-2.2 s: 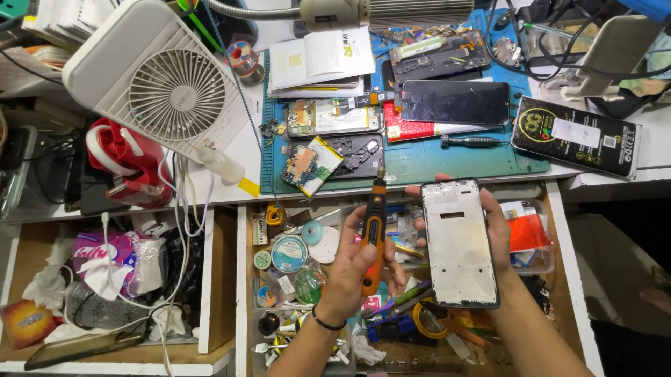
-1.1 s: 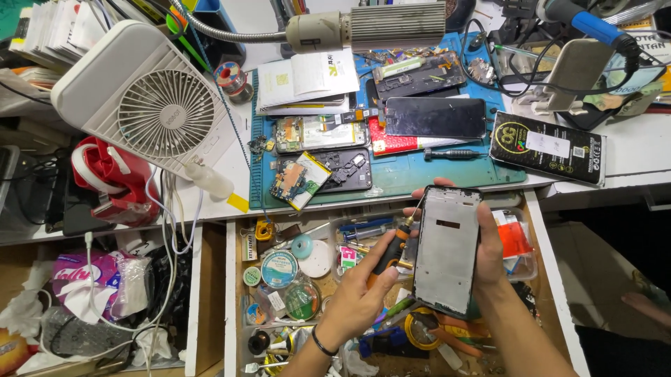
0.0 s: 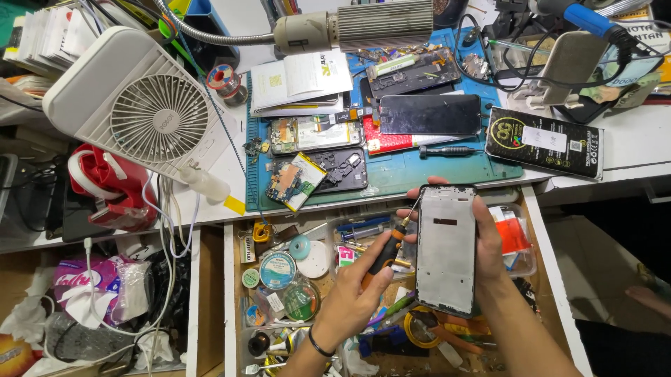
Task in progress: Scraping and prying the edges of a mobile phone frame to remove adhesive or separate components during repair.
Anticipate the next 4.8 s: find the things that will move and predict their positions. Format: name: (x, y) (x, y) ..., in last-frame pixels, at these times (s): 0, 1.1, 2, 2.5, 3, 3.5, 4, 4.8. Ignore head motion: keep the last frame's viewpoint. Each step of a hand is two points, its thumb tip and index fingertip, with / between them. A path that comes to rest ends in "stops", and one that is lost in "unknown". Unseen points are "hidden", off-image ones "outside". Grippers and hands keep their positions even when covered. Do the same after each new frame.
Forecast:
phone frame with silver plate: (446, 249) (442, 251) (448, 250) (447, 250) (464, 244) (457, 250) (456, 249) (451, 251)
right hand: (475, 199)/(428, 182) (473, 200)/(428, 184) (476, 195)/(427, 183) (471, 197)/(425, 184) (489, 190)/(436, 178) (481, 197)/(429, 184) (480, 195)/(429, 182) (479, 201)/(431, 183)

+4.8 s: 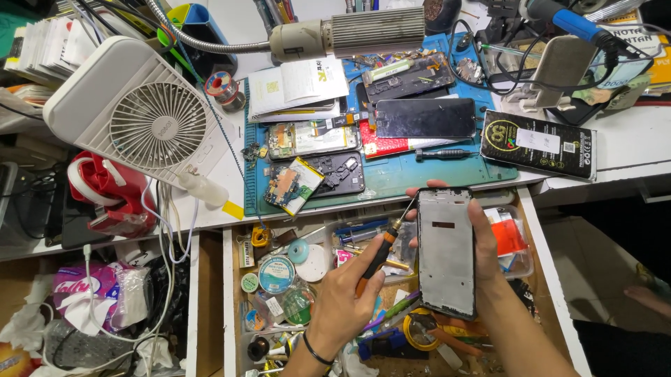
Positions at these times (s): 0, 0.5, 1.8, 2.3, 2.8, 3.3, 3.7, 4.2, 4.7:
phone frame with silver plate: (447, 252) (445, 253) (443, 241) (442, 241) (441, 242) (442, 243) (442, 243) (441, 242) (433, 247)
orange and black rotary tool: (377, 259) (378, 258) (392, 265) stops
left hand: (381, 274)/(379, 233) (381, 273)/(380, 233) (394, 280)/(396, 240) (395, 279)/(397, 240) (396, 279)/(397, 240) (396, 280)/(397, 241) (395, 280)/(395, 240) stops
right hand: (473, 202)/(426, 185) (473, 203)/(427, 186) (482, 213)/(449, 180) (479, 215)/(449, 179) (478, 215)/(446, 181) (480, 212)/(446, 181) (481, 214)/(448, 182) (481, 214)/(448, 180) (468, 217)/(439, 185)

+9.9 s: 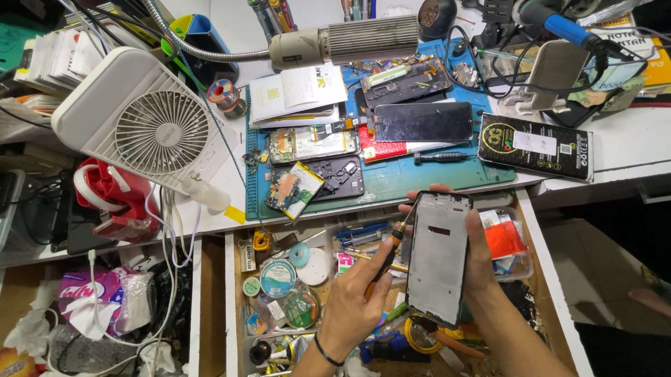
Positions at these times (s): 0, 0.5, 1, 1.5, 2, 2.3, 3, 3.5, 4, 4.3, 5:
phone frame with silver plate: (438, 257) (449, 255) (448, 253) (443, 257) (445, 259) (455, 259) (458, 255) (457, 257) (455, 258) (457, 258) (480, 259)
orange and black rotary tool: (384, 263) (379, 259) (382, 262) (380, 262) (380, 261) (375, 259) (367, 261) (366, 260) (366, 260) (367, 259) (357, 260)
left hand: (390, 275)/(387, 239) (384, 275)/(380, 237) (385, 277)/(386, 240) (384, 276)/(386, 239) (384, 275)/(384, 237) (380, 271)/(379, 235) (367, 278)/(377, 242) (368, 277)/(376, 242) (369, 279)/(377, 241) (368, 277)/(377, 241) (357, 276)/(370, 244)
right hand: (474, 212)/(433, 190) (481, 200)/(432, 189) (481, 199)/(434, 186) (477, 204)/(432, 190) (476, 205)/(427, 192) (474, 199)/(423, 193) (477, 204)/(432, 193) (473, 204)/(429, 194) (472, 204)/(430, 195) (473, 203)/(429, 193) (467, 196)/(421, 196)

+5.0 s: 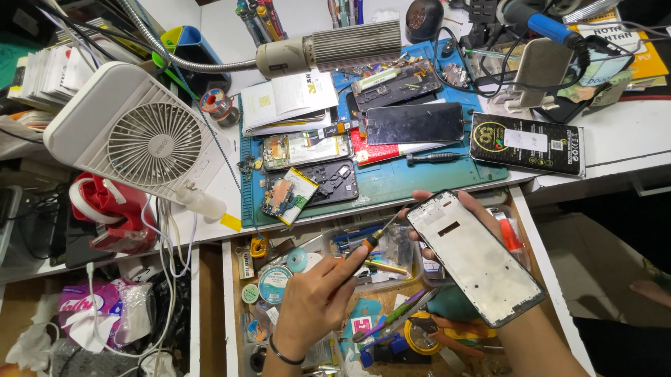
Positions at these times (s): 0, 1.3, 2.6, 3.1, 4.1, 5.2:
phone frame with silver plate: (474, 258) (458, 256) (470, 267) (465, 273) (443, 304) (426, 260)
orange and black rotary tool: (351, 263) (356, 270) (349, 269) (349, 268) (362, 297) (340, 274)
left hand: (352, 278)/(363, 246) (353, 285)/(369, 252) (345, 282)/(361, 253) (349, 281)/(363, 251) (390, 318)/(375, 272) (375, 295)/(352, 243)
right hand: (459, 195)/(413, 197) (469, 199)/(430, 184) (450, 202)/(406, 201) (441, 206)/(399, 205) (395, 251)/(368, 230) (391, 296)/(384, 233)

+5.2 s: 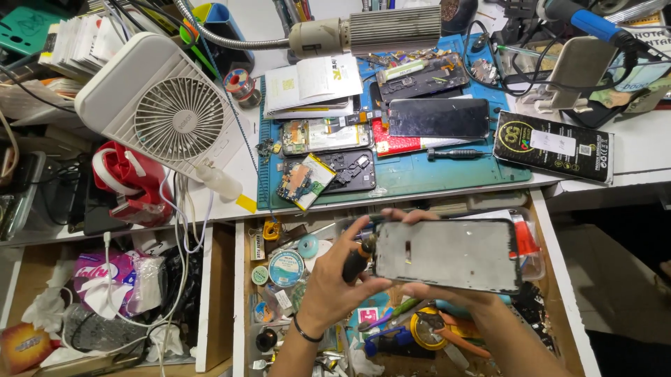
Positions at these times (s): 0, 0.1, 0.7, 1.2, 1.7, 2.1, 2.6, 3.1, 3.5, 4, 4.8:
phone frame with silver plate: (446, 254) (471, 246) (517, 239) (507, 241) (499, 249) (493, 248) (541, 247) (514, 254) (534, 195) (517, 199) (518, 265)
orange and black rotary tool: (355, 262) (347, 253) (372, 262) (370, 262) (370, 259) (365, 257) (386, 268) (382, 265) (388, 273) (382, 265) (384, 271)
left hand: (390, 285)/(369, 232) (365, 260)/(367, 243) (377, 271)/(379, 242) (377, 269)/(379, 243) (376, 265)/(381, 240) (374, 263)/(376, 235) (389, 277)/(394, 240) (387, 272)/(393, 235) (392, 279)/(397, 242) (388, 274)/(392, 237) (390, 284)/(395, 239)
right hand: (409, 286)/(405, 223) (419, 264)/(439, 205) (451, 243)/(488, 187) (445, 249)/(474, 193) (438, 259)/(462, 200) (442, 265)/(455, 204) (471, 233)/(541, 193) (447, 258)/(505, 201) (540, 224)/(489, 169) (534, 231)/(473, 180) (443, 261)/(519, 206)

